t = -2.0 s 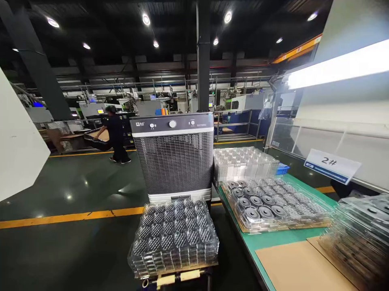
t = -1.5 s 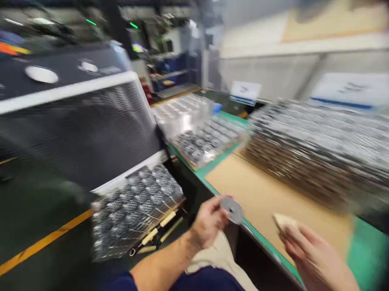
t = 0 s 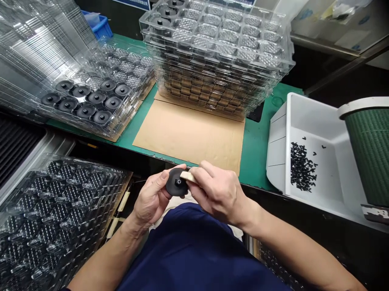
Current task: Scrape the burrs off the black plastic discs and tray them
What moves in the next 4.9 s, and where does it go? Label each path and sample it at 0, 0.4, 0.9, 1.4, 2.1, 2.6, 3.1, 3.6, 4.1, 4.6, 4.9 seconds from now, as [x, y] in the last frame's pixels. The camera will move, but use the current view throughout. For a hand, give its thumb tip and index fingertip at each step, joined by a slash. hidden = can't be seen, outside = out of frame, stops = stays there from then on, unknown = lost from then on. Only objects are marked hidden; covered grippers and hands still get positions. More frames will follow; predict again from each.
cream wedge-shaped scraper: [187, 175] [189, 173] [190, 170] [190, 167] [184, 176] [184, 179] [190, 174] [173, 185] [190, 170] [187, 169] [179, 171]
black plastic disc: [177, 182] [176, 178] [179, 180] [178, 177] [170, 173] [174, 175] [177, 176] [182, 194] [179, 173] [173, 169] [165, 166]
left hand: [168, 169]/[184, 167] [164, 172]/[176, 162] [167, 172]/[182, 167] [166, 169]/[179, 163] [163, 185]/[162, 160] [162, 170]/[173, 159] [167, 166]/[180, 162] [180, 167]/[190, 179] [168, 164]/[180, 160] [169, 174]/[168, 155] [166, 179]/[155, 153]
right hand: [191, 178]/[193, 180] [190, 181]/[192, 183] [190, 179]/[191, 181] [189, 177]/[191, 179] [186, 184]/[186, 186] [189, 181]/[190, 183] [192, 176]/[197, 180] [185, 185]/[180, 181] [193, 174]/[199, 179] [184, 173]/[192, 180] [179, 175]/[186, 182]

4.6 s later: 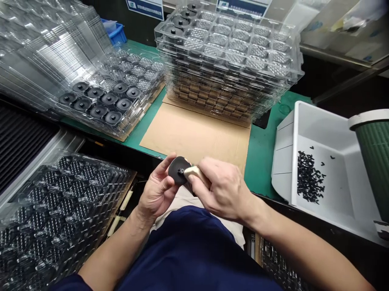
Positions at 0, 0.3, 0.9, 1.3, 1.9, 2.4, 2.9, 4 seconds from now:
cream wedge-shaped scraper: [193, 171] [185, 173] [175, 176] [187, 176] [186, 177] [194, 161] [218, 146] [218, 146]
black plastic disc: [180, 171] [172, 167] [176, 187] [175, 168] [187, 168] [195, 184] [201, 182] [267, 198]
left hand: [176, 175]/[175, 157] [173, 180]/[163, 154] [170, 169]/[183, 178] [173, 177]/[167, 156] [182, 174]/[175, 155] [193, 175]/[188, 161] [200, 174]/[198, 162] [250, 195]/[277, 194]
right hand: [190, 175]/[198, 182] [186, 177]/[192, 184] [179, 187]/[181, 180] [185, 172]/[197, 183] [187, 182]/[192, 185] [202, 163]/[204, 163] [212, 173]/[211, 185] [271, 199]/[272, 193]

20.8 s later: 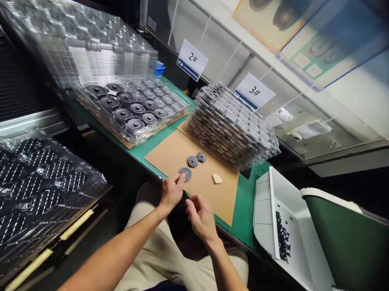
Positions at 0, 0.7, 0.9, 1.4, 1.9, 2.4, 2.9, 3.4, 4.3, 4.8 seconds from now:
cream wedge-shaped scraper: [217, 179] [217, 178] [216, 177] [198, 227] [194, 236] [188, 247] [192, 228] [188, 230] [187, 237] [191, 229]
black plastic disc: [180, 194] [195, 216] [198, 215] [198, 224] [192, 235] [187, 233] [191, 243] [191, 244] [195, 249] [191, 237]
left hand: [183, 173]/[185, 183] [197, 223]/[191, 199] [198, 224]/[193, 199] [200, 230]/[194, 207] [188, 224]/[190, 214] [184, 222]/[188, 216] [189, 230]/[192, 224] [187, 230]/[193, 224] [192, 229]/[199, 238] [188, 223]/[194, 222]
right hand: [190, 197]/[189, 201] [218, 187]/[215, 182] [223, 182]/[218, 180] [211, 233]/[207, 237] [207, 240]/[204, 243] [202, 244]/[198, 245] [206, 240]/[199, 236] [204, 241]/[197, 235] [206, 246]/[197, 242] [205, 236]/[199, 234]

